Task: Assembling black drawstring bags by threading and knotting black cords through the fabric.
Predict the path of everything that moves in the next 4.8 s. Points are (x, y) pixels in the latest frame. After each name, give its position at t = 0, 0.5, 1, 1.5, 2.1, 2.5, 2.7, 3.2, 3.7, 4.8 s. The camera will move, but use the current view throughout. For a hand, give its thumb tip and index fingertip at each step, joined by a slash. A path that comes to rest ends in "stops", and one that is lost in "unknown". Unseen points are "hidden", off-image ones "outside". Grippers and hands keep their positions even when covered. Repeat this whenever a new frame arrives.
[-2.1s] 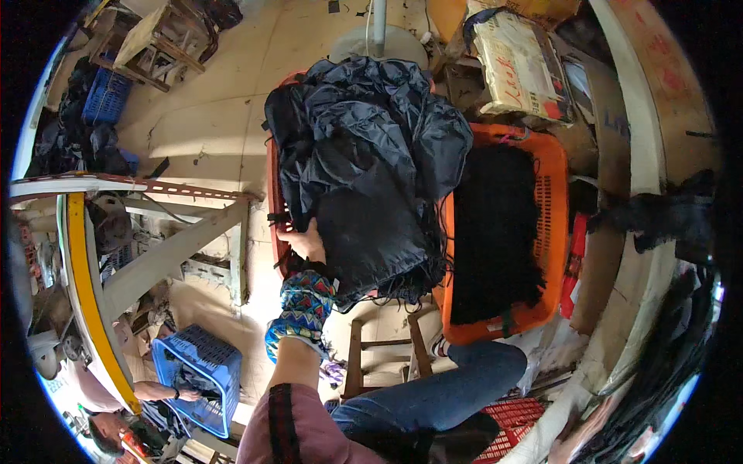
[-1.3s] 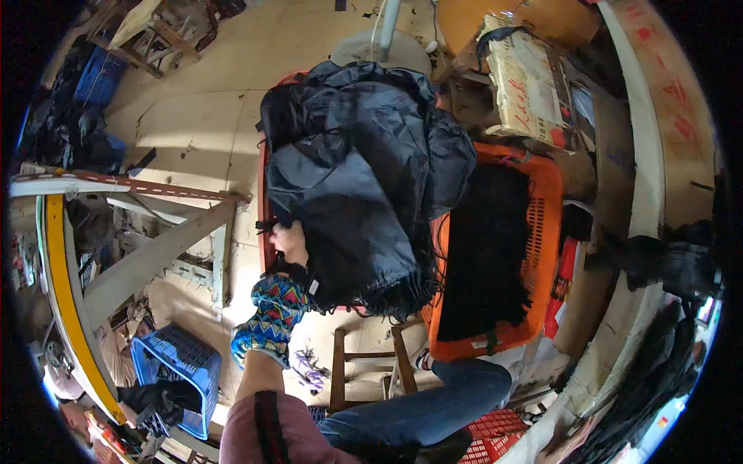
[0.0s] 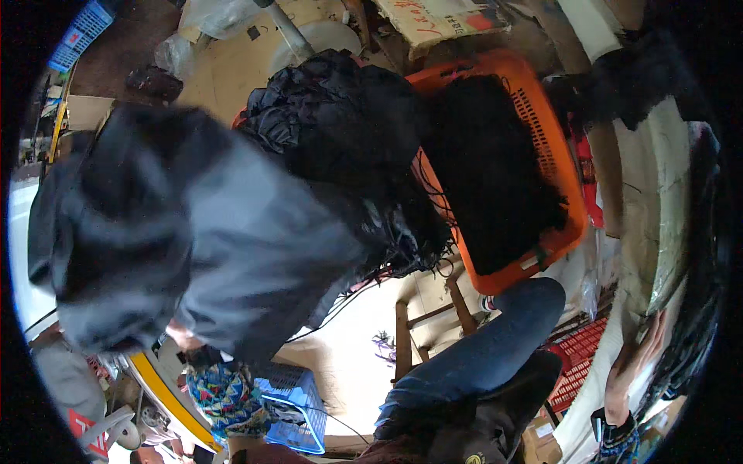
stack of black drawstring bags: (197, 238) (110, 213) hidden (329, 143) (332, 166) (347, 160) (346, 148) (451, 119) (367, 165) (359, 179)
left hand: (157, 291)/(169, 263) outside (252, 84)/(279, 68) (284, 167)/(288, 153) (317, 201)/(319, 197) (325, 182)/(329, 180) (314, 173)/(323, 168) (396, 169)/(398, 159) (322, 191)/(300, 201) (328, 258)/(317, 245)
right hand: (638, 339)/(659, 313) (632, 328)/(653, 299) (632, 324)/(654, 297) (633, 332)/(656, 303) (634, 333)/(661, 311) (630, 338)/(663, 316) (642, 341)/(664, 316) (630, 338)/(662, 314) (642, 339)/(664, 320) (586, 316)/(601, 286)

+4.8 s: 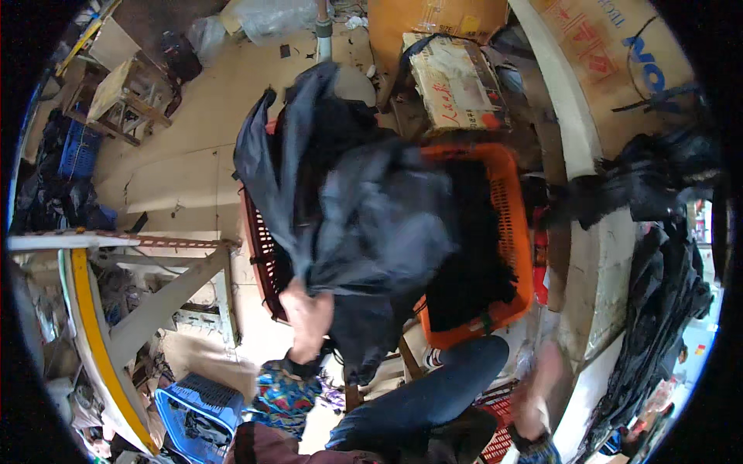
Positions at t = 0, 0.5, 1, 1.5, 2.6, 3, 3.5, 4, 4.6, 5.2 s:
stack of black drawstring bags: (366, 226) (540, 336) outside hidden (654, 350) (632, 320) (659, 339) (641, 410) stops
single black drawstring bag: hidden hidden hidden (452, 254) (452, 254) (452, 254) (452, 254) (453, 268) (505, 336) (565, 381)
left hand: (322, 287)/(314, 272) (491, 453)/(503, 441) unknown
right hand: (527, 363)/(540, 340) (475, 357)/(478, 338) (557, 408)/(565, 390) (595, 462)/(600, 454) (634, 355)/(645, 353) (635, 364)/(639, 367) (631, 422)/(630, 419) (562, 456)/(574, 447) (512, 416)/(532, 398) (548, 451)/(553, 443)

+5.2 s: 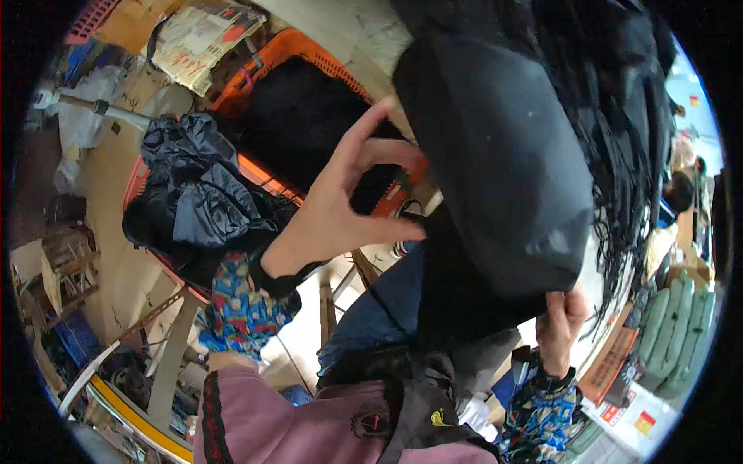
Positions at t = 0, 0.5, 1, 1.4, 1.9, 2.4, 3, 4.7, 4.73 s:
single black drawstring bag: (499, 186) (612, 212) (677, 210) (627, 262) (559, 269) (548, 273) (565, 294) (554, 252) (553, 250)
right hand: (548, 292)/(546, 278) (625, 311)/(627, 298) (620, 304)/(621, 291) (653, 351)/(648, 350) (579, 283)/(596, 261) (533, 298)/(542, 270) (530, 300)/(532, 287) (538, 257)/(551, 218) (530, 257)/(539, 215)

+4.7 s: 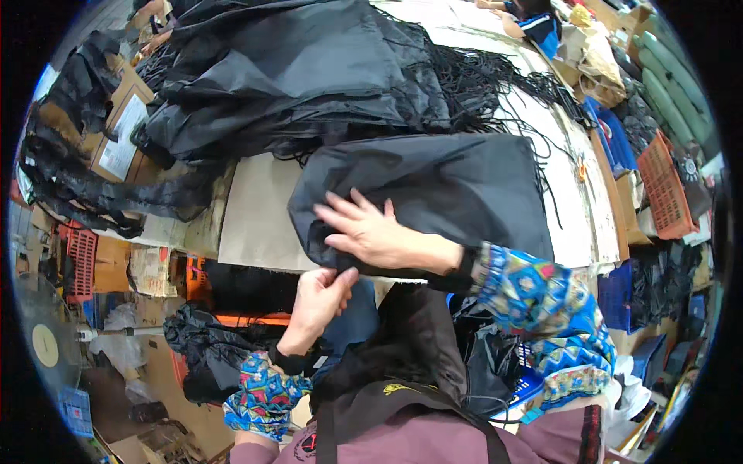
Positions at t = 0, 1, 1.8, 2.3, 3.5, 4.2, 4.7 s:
single black drawstring bag: (424, 203) (430, 193) (438, 198) (427, 197) (446, 218) (443, 223) (445, 230)
left hand: (354, 272)/(350, 293) (391, 253)/(396, 222) (303, 303)/(309, 316) (352, 252)/(358, 259) (355, 261)/(361, 272) (360, 271)/(362, 275) (364, 270)/(363, 285)
right hand: (334, 248)/(322, 214) (470, 188)/(470, 162) (501, 259)/(495, 226) (483, 199)/(477, 196) (374, 217)/(371, 215) (382, 232)/(380, 219) (399, 282)/(398, 277)

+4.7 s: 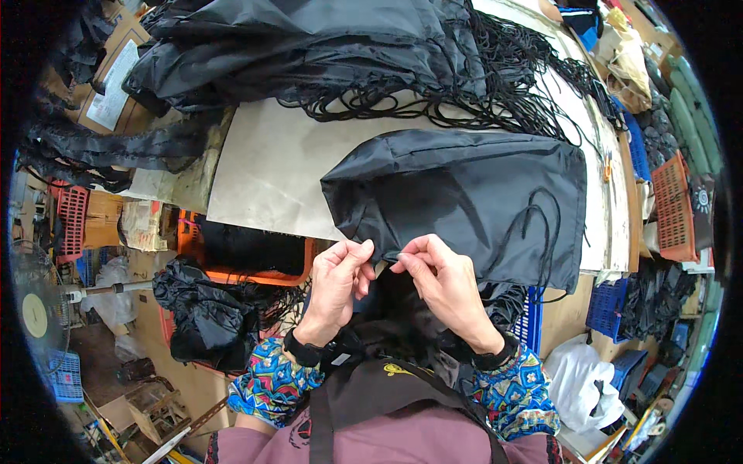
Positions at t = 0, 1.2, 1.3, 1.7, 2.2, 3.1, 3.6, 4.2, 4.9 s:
left hand: (368, 241)/(366, 257) (384, 248)/(390, 238) (385, 249)/(391, 241) (376, 256)/(377, 241) (381, 268)/(377, 244) (380, 264)/(385, 249) (358, 254)/(360, 249) (374, 260)/(381, 242) (346, 261)/(346, 246)
right hand: (407, 259)/(406, 253) (399, 249)/(395, 248) (402, 250)/(396, 250) (392, 248)/(382, 249) (398, 253)/(393, 252) (398, 264)/(391, 257) (497, 249)/(486, 223) (403, 261)/(405, 253) (365, 261)/(360, 247)

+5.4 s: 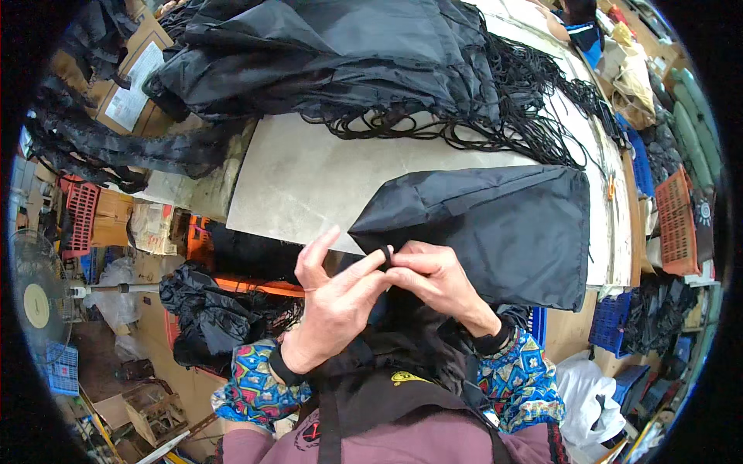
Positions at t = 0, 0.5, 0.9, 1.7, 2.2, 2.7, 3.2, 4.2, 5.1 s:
single black drawstring bag: (482, 230) (477, 236) (473, 238) (475, 242) (476, 243) (484, 244) (489, 244) (477, 224) (457, 213)
left hand: (378, 285)/(384, 274) (372, 280)/(373, 272) (368, 280)/(374, 279) (375, 282)/(383, 273) (379, 286)/(377, 279) (357, 279)/(368, 285) (349, 292)/(355, 282) (440, 166)/(455, 155) (491, 245)/(494, 226)
right hand: (387, 276)/(383, 260) (392, 269)/(384, 263) (395, 285)/(388, 271) (394, 289)/(386, 281) (391, 288)/(390, 271) (395, 293)/(387, 282) (380, 295)/(383, 292) (575, 226)/(562, 227) (505, 232)/(511, 233)

